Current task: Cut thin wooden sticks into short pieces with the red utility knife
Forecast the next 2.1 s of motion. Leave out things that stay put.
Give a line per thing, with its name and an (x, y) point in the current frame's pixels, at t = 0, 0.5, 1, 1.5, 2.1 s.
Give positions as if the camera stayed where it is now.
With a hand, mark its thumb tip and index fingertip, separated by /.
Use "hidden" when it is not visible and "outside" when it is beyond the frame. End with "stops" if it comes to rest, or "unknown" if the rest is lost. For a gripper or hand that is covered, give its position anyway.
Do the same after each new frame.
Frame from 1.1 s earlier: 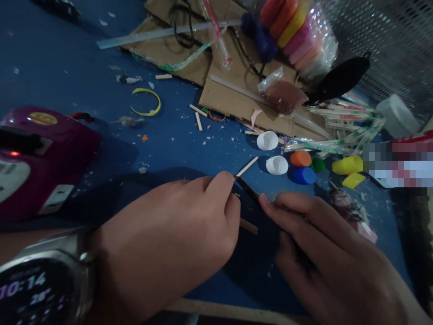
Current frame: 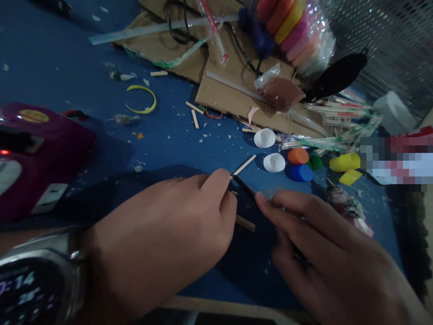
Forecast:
utility knife with dark blade: (248, 190) (241, 181) (242, 182) (248, 187) (247, 189)
left hand: (209, 209)/(214, 209) (200, 210)/(212, 206) (197, 213)/(222, 191) (196, 218)/(228, 191) (200, 210)/(226, 191)
right hand: (280, 227)/(251, 199) (271, 212)/(245, 190) (267, 222)/(246, 189) (282, 226)/(254, 195) (283, 230)/(254, 197)

